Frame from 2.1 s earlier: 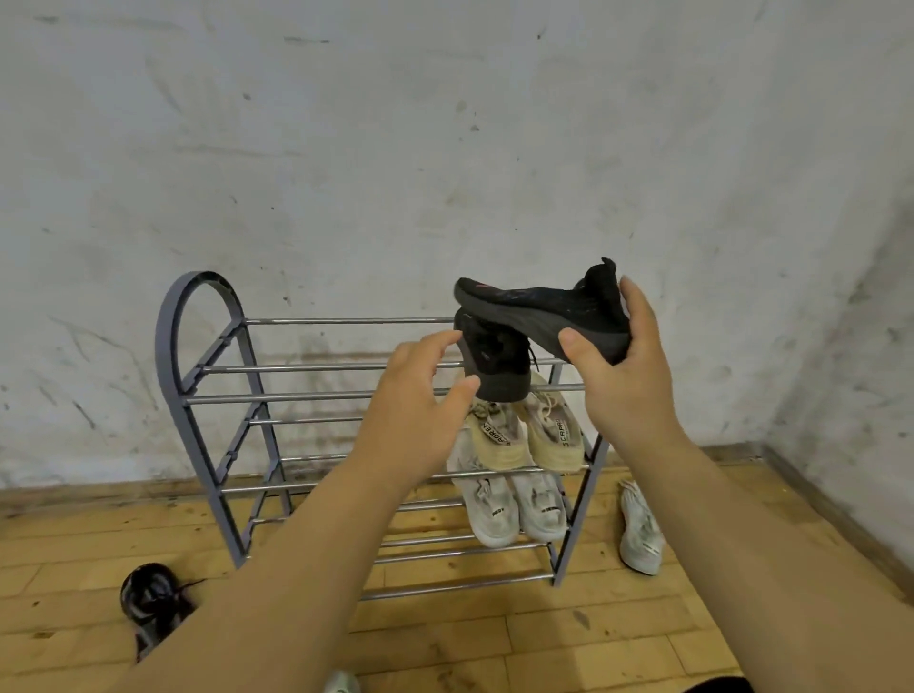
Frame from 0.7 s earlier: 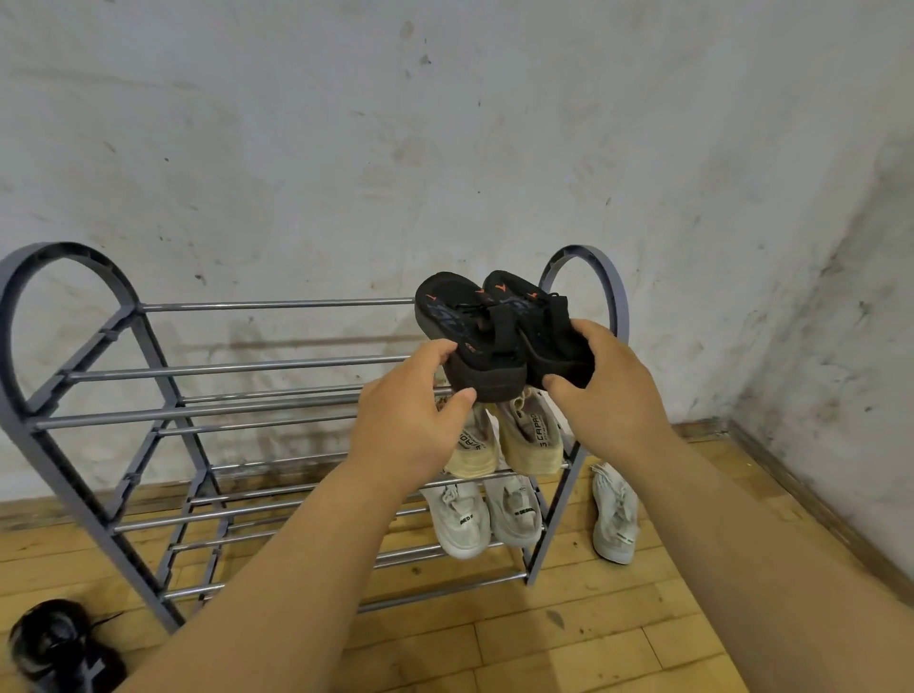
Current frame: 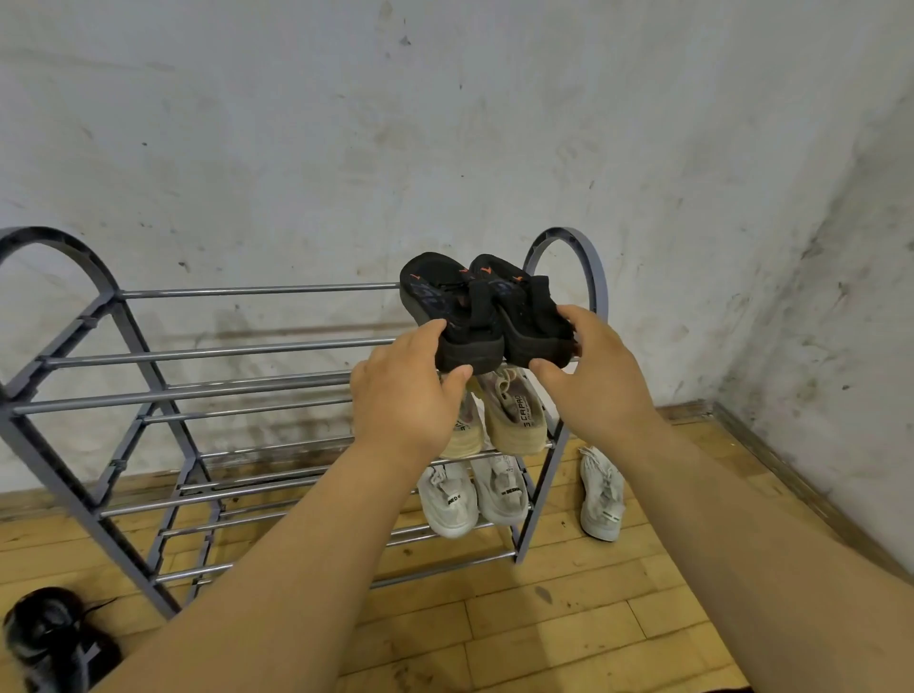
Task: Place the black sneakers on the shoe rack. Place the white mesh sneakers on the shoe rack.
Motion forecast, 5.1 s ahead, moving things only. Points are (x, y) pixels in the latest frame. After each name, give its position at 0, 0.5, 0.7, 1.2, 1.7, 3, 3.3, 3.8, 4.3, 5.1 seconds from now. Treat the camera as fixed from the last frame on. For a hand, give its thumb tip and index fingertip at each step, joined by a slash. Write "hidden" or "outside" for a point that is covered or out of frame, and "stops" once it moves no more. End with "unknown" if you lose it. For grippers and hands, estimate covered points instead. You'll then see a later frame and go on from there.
white mesh sneaker: (601, 494) (601, 494) (601, 494) (601, 494) (596, 478) outside outside outside outside outside
white mesh sneaker: outside outside outside outside outside outside outside outside outside (382, 687)
left hand: (465, 361)/(438, 318) (559, 485)/(537, 421) (557, 534)/(535, 468) (568, 571)/(551, 523) (532, 576)/(519, 532) outside outside outside/(109, 688) outside outside
right hand: (534, 359)/(555, 309) (619, 490)/(625, 458) (620, 518)/(626, 491) (618, 544)/(624, 509) (603, 510)/(604, 491) outside/(156, 501) outside/(87, 582) outside/(236, 626) outside/(269, 669) (422, 683)/(429, 669)

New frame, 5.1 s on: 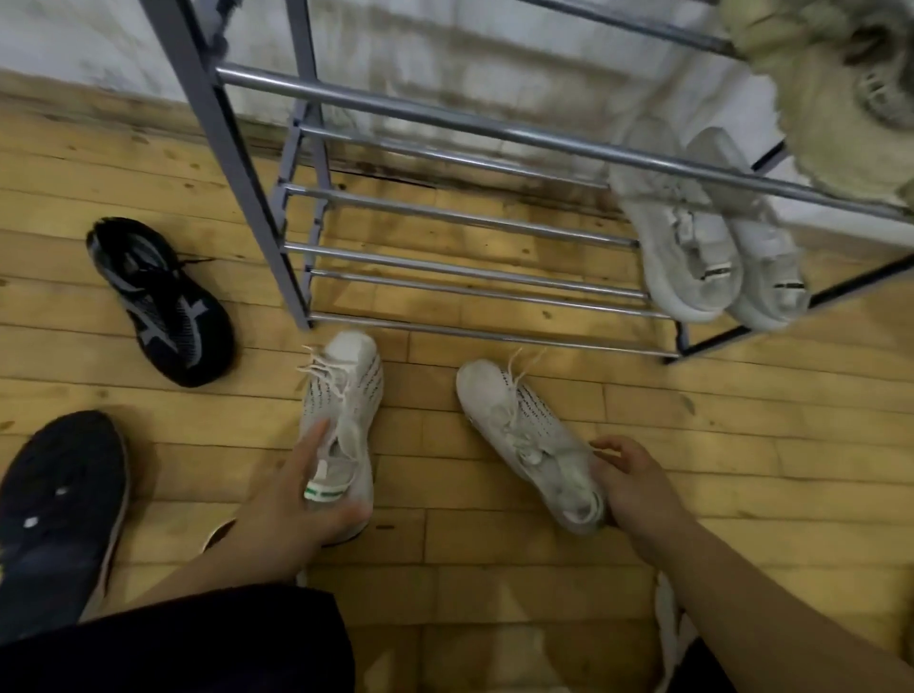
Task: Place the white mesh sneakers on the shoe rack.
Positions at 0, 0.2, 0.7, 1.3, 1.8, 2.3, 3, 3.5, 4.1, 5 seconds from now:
white mesh sneaker: (341, 426) (379, 444) (424, 439) (425, 394) (432, 391) (430, 391) (434, 383) (435, 373) (529, 303) (593, 293)
white mesh sneaker: (530, 443) (537, 458) (619, 414) (631, 336) (634, 319) (631, 306) (650, 308) (673, 328) stops
left hand: (371, 509)/(341, 422) (403, 541)/(385, 443) (437, 562)/(416, 425) (450, 504)/(411, 386) (455, 493)/(415, 383) (454, 492)/(410, 384) (461, 491)/(415, 379) (459, 485)/(420, 368) (539, 385)/(519, 303) (594, 382)/(572, 319)
right hand: (580, 455)/(585, 444) (587, 494)/(588, 471) (673, 471)/(674, 451) (647, 387)/(660, 375) (633, 379)/(663, 356) (622, 359)/(658, 332) (633, 348)/(680, 327) (453, 427)/(461, 374) (549, 357)/(557, 338) (607, 358)/(623, 354)

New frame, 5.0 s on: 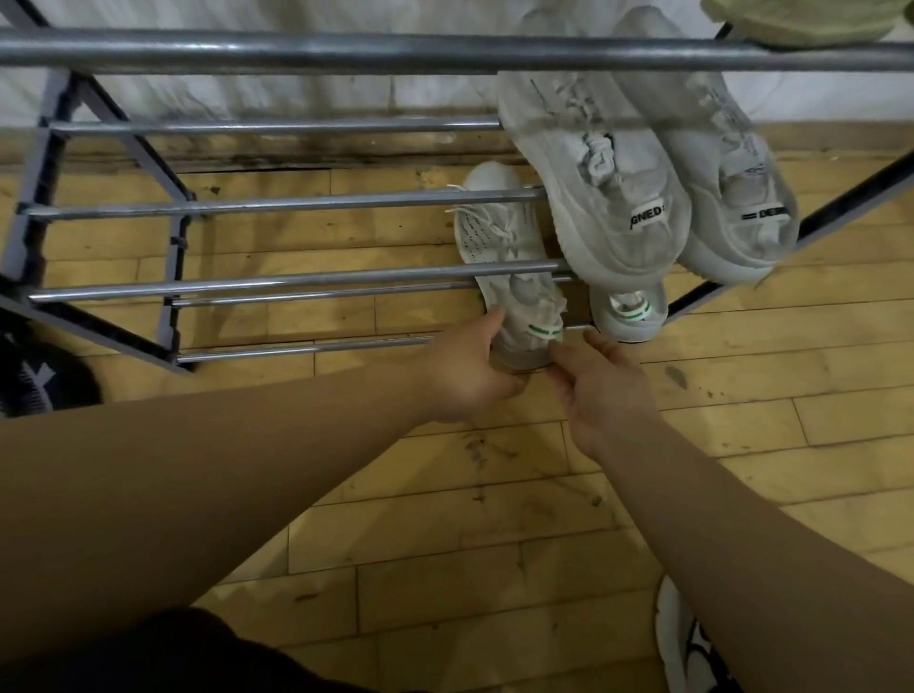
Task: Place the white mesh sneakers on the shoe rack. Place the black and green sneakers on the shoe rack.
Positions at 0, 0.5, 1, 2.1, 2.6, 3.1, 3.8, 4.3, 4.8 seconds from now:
white mesh sneaker: (510, 267) (535, 259) (550, 295) stops
left hand: (531, 380)/(502, 301) (538, 368)/(535, 289) (519, 393)/(505, 291) outside outside outside unknown
right hand: (550, 344)/(575, 333) (570, 335)/(577, 340) (535, 370)/(546, 382) outside outside outside unknown

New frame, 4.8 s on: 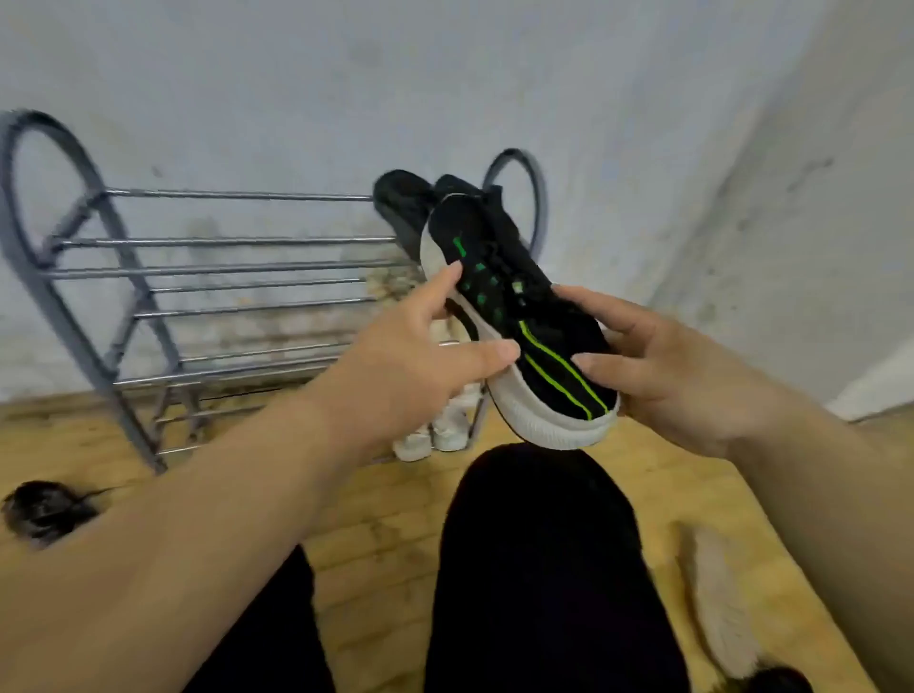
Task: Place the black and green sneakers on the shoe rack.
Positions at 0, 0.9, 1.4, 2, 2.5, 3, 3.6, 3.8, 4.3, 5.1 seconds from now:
black and green sneaker: (514, 321) hidden hidden (690, 427) (441, 218) (234, 241) (242, 254) (238, 252) (204, 292) (199, 533)
black and green sneaker: hidden outside outside (714, 531) (560, 268) (358, 252) (347, 262) (346, 260) (392, 319) (341, 507)
right hand: (570, 371)/(545, 298) outside outside (767, 535)/(773, 494) (609, 272)/(616, 224) (374, 223)/(368, 196) (356, 251)/(362, 218) (351, 284)/(352, 244) (425, 329)/(394, 282) (354, 502)/(335, 475)

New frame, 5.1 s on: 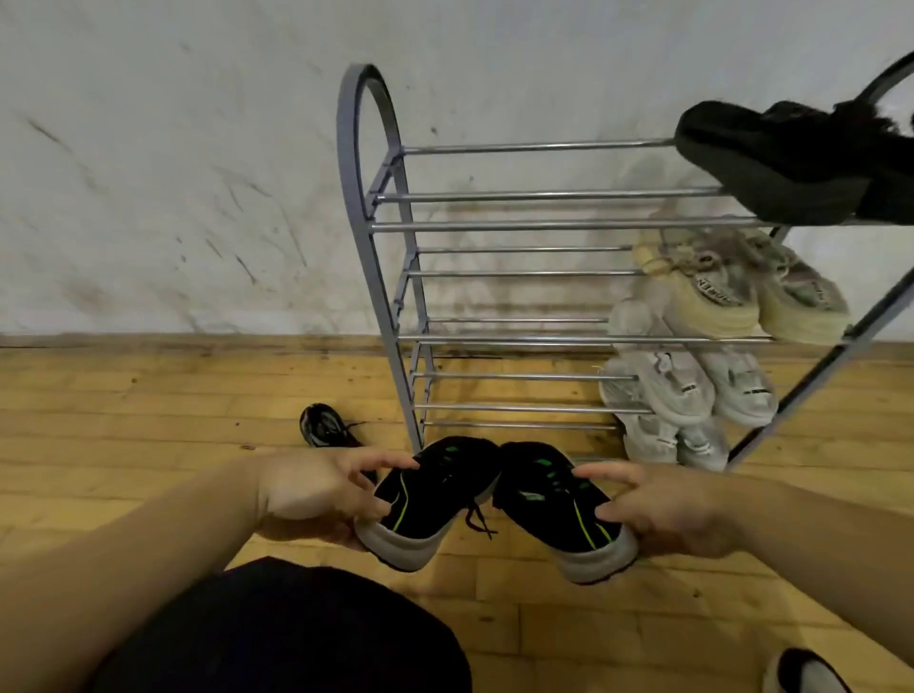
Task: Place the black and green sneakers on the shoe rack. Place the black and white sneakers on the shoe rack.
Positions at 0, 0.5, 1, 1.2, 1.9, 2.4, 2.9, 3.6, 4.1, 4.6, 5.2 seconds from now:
black and green sneaker: (431, 500) (462, 454) (453, 415) (452, 431) stops
black and green sneaker: (563, 509) (523, 443) (506, 418) (506, 415) (497, 428) stops
black and white sneaker: (330, 429) (330, 429) (330, 429) (330, 429) (330, 429) (352, 450) (283, 544) (209, 592) (124, 666) (145, 650) (283, 567)
black and white sneaker: hidden hidden hidden hidden hidden hidden outside outside outside outside (227, 606)
left hand: (388, 515)/(420, 470) (448, 494)/(446, 449) (466, 474)/(450, 435) (438, 463)/(425, 430) (398, 485)/(377, 449) (380, 502)/(384, 474) (322, 612)/(298, 571) outside outside outside (254, 627)/(194, 607)
right hand: (599, 518)/(571, 476) (540, 472)/(540, 433) (505, 438)/(517, 418) (494, 468)/(516, 423) (484, 488)/(498, 444) (446, 520)/(451, 479) (313, 552)/(314, 509) (232, 587)/(228, 532) (166, 649)/(160, 587) (192, 637)/(184, 576) (320, 557)/(325, 509)

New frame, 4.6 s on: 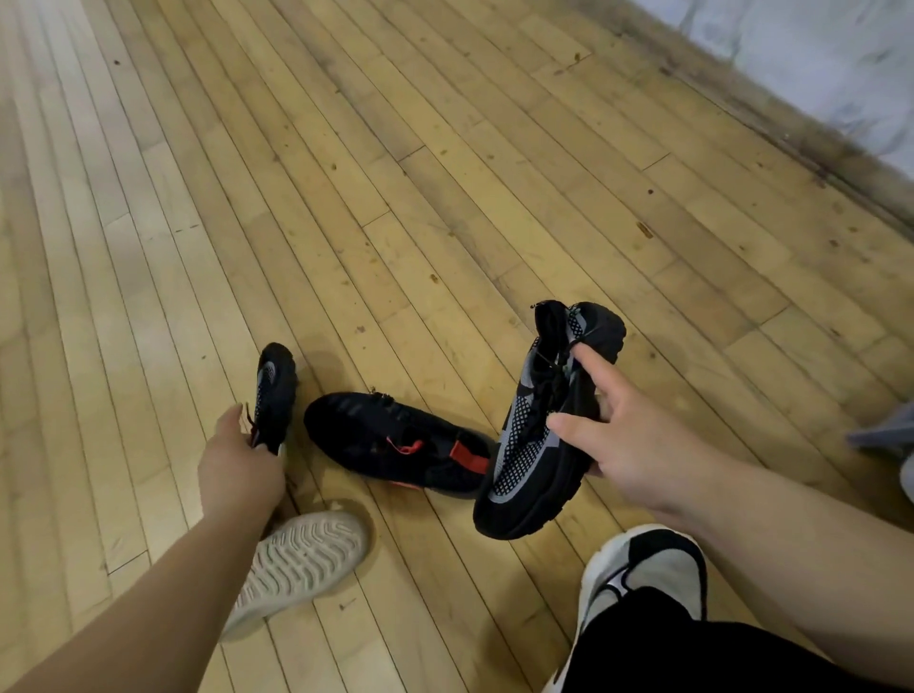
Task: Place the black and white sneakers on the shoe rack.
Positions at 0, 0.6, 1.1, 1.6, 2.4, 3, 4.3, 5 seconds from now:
black and white sneaker: (547, 420) (696, 453) (897, 487) hidden hidden hidden hidden hidden
black and white sneaker: (269, 421) (573, 402) (610, 384) hidden hidden hidden outside outside
left hand: (259, 453)/(239, 402) (573, 437)/(530, 357) (636, 432)/(591, 349) unknown
right hand: (550, 415)/(569, 339) (689, 447)/(724, 395) (835, 467)/(852, 371) unknown

